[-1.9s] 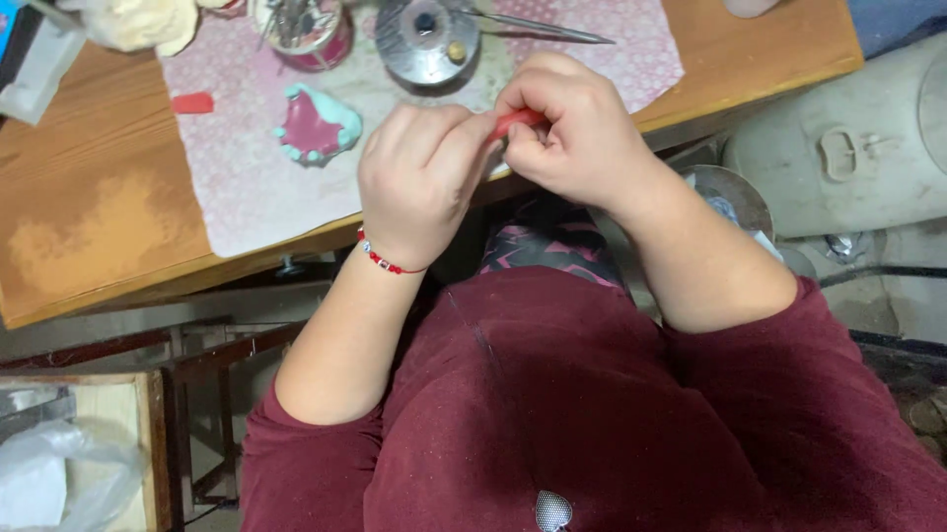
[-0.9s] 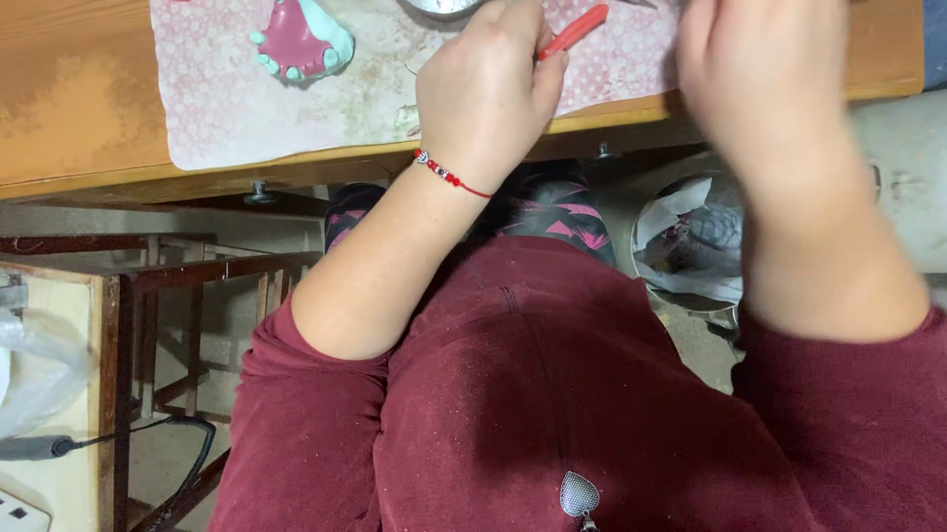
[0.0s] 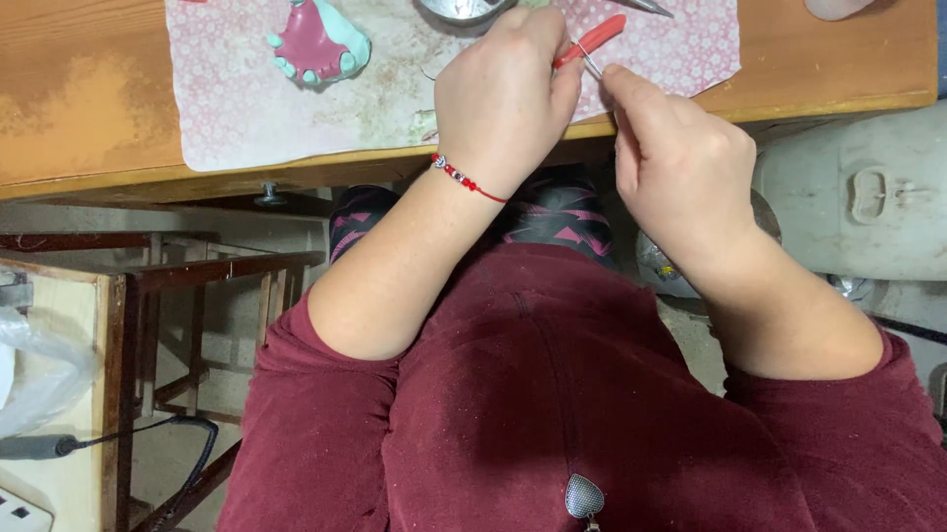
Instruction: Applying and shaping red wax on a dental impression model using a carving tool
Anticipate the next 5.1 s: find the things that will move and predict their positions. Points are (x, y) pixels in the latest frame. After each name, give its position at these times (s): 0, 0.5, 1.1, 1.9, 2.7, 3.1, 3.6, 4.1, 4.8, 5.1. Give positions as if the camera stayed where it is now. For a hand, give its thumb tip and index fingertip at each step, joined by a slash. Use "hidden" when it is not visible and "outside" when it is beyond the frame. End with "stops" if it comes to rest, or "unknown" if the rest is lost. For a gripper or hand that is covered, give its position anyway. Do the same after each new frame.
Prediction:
red wax strip: (592, 40) (592, 39) (595, 36) (606, 17) stops
short red wax piece: hidden hidden hidden (527, 54) (402, 90) (405, 94) (411, 89) (409, 80) (403, 62) (402, 63)
flat steel scalpel: (595, 69) (595, 66) (593, 61) (612, 51) (640, 24) stops
left hand: (571, 59)/(545, 58) (571, 56)/(548, 51) (568, 54)/(550, 54) (535, 76)/(524, 62) (404, 92)/(392, 85) (388, 72)/(390, 83) (407, 84)/(404, 84) (409, 76)/(400, 73) (382, 72)/(379, 53) (397, 72)/(383, 58)
right hand: (633, 105)/(613, 74) (628, 111)/(612, 71) (639, 123)/(616, 65) (624, 43)/(657, 51) (412, 87)/(409, 101) (413, 81)/(418, 102) (423, 82)/(428, 98) (423, 72)/(429, 86) (433, 85)/(428, 19) (425, 65)/(426, 37)

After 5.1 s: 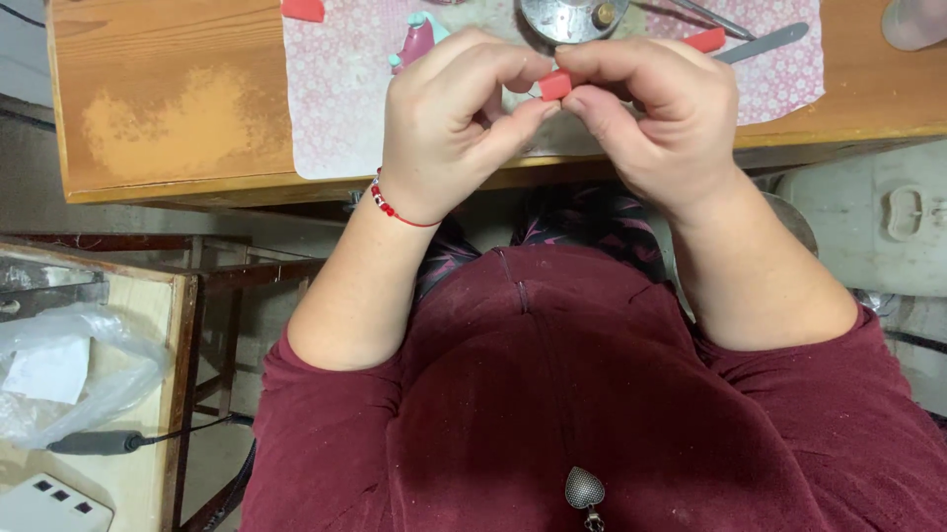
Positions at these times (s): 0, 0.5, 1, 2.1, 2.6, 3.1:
short red wax piece: (553, 86) (552, 91) (546, 95) hidden (444, 86) hidden
teal and pink dental model: (419, 38) (419, 38) (419, 38) (434, 66) (426, 84) (429, 83)
left hand: (558, 94)/(546, 82) (544, 97)/(537, 91) (542, 94)/(537, 76) (432, 115)/(412, 82) (434, 115)/(419, 82) (435, 111)/(411, 80)
right hand: (568, 87)/(571, 62) (566, 87)/(557, 72) (553, 90)/(551, 71) unknown

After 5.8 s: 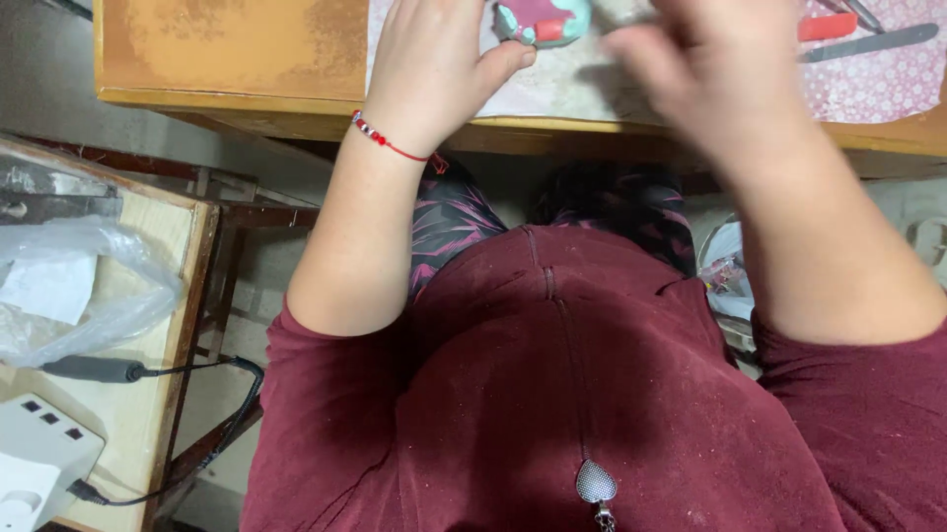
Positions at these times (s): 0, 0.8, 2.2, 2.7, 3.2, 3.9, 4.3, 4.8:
red wax strip: (827, 27) (819, 33) (527, 54) (535, 50) (584, 51) (834, 80) (828, 73) (851, 71)
short red wax piece: (549, 30) (506, 43) hidden hidden hidden outside hidden hidden
teal and pink dental model: hidden (534, 34) (507, 50) (511, 38) (514, 26) stops
flat steel scalpel: (861, 44) (861, 44) (861, 44) (861, 44) (861, 44) hidden hidden (815, 95)
right hand: (624, 30)/(668, 31) (825, 44)/(817, 25) unknown

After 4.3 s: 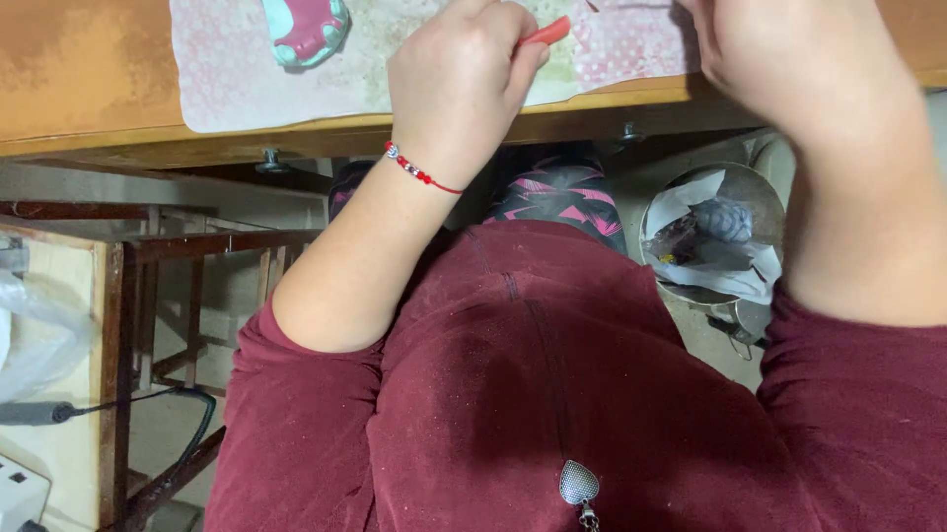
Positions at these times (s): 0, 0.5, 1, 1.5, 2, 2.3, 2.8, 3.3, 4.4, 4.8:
red wax strip: (547, 33) (558, 27) (564, 24) (563, 22) (562, 21) (561, 20) (559, 17) (519, 22) (92, 21) (237, 79)
flat steel scalpel: hidden (582, 54) (574, 43) (566, 35) (562, 34) (573, 32) (588, 31) (603, 29) outside outside
left hand: (547, 36)/(510, 61) (568, 19)/(521, 46) (558, 31)/(528, 43) (559, 31)/(528, 43) (562, 27)/(528, 42) (558, 30)/(527, 40) (550, 38)/(528, 40) (521, 28)/(508, 34) (126, 32)/outside (240, 84)/(229, 54)

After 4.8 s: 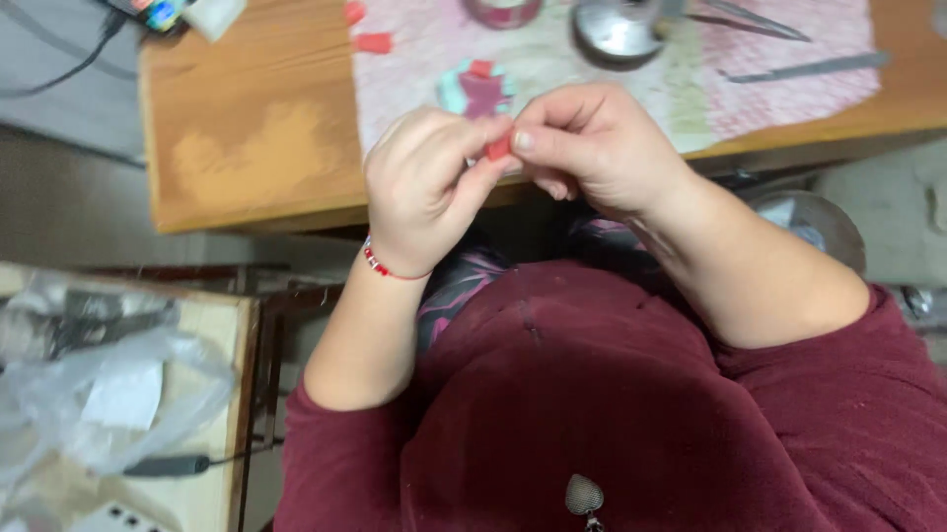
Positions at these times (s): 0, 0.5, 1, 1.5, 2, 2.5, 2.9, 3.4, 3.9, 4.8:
red wax strip: (499, 146) (581, 98) (575, 47) (596, 30) (601, 58) (606, 76) hidden hidden hidden hidden
metal wax carving tool: (744, 16) (744, 16) (746, 17) outside (801, 35) (794, 48) outside outside outside outside
left hand: (514, 150)/(503, 128) (588, 114)/(595, 91) (590, 65)/(592, 25) (610, 43)/(612, 0) (615, 70)/(617, 30) (615, 88)/(618, 56) (524, 88)/(503, 28) (479, 112)/(429, 52) (486, 106)/(447, 61) (483, 108)/(450, 64)
right hand: (513, 134)/(503, 156) (733, 27)/(739, 14) (756, 37)/(788, 29) outside (718, 41)/(757, 31) (699, 62)/(726, 50) outside outside outside outside

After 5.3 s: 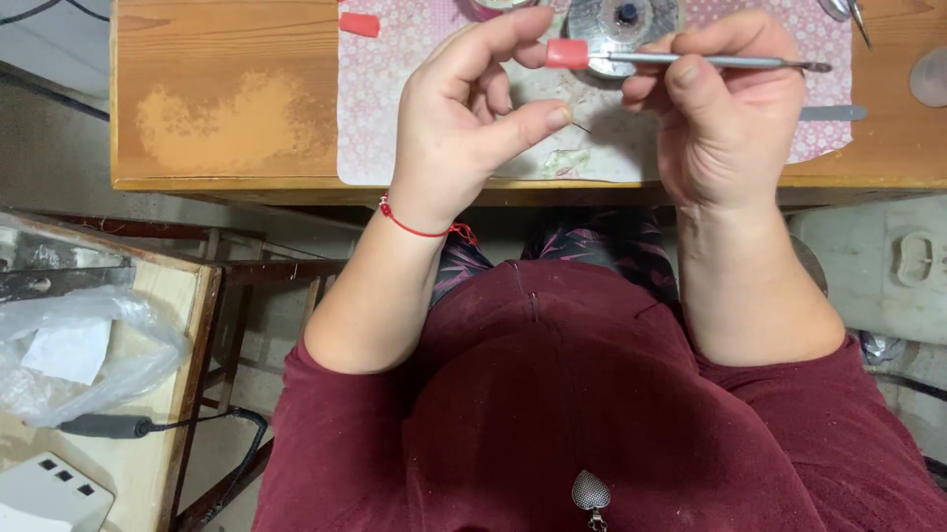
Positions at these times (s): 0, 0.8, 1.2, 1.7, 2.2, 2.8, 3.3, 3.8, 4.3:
red wax strip: (567, 55) (518, 76) (547, 93) (564, 125) (555, 130) (561, 125) (556, 117) (560, 111) (573, 108)
metal wax carving tool: (707, 61) hidden hidden (816, 49) stops
left hand: (569, 113)/(542, 16) (544, 83)/(524, 52) (574, 106)/(553, 72) (580, 138)/(573, 93) (577, 139)/(563, 94) (575, 116)/(554, 122) (565, 107)/(549, 123) (575, 104)/(545, 119) (579, 117)/(565, 102)
right hand: (674, 62)/(692, 45) outside/(828, 55) (744, 42)/(737, 54) (600, 112)/(578, 141) (584, 117)/(563, 129) (580, 102)/(561, 128) (575, 93)/(559, 119) (577, 86)/(548, 100) (608, 106)/(590, 61)

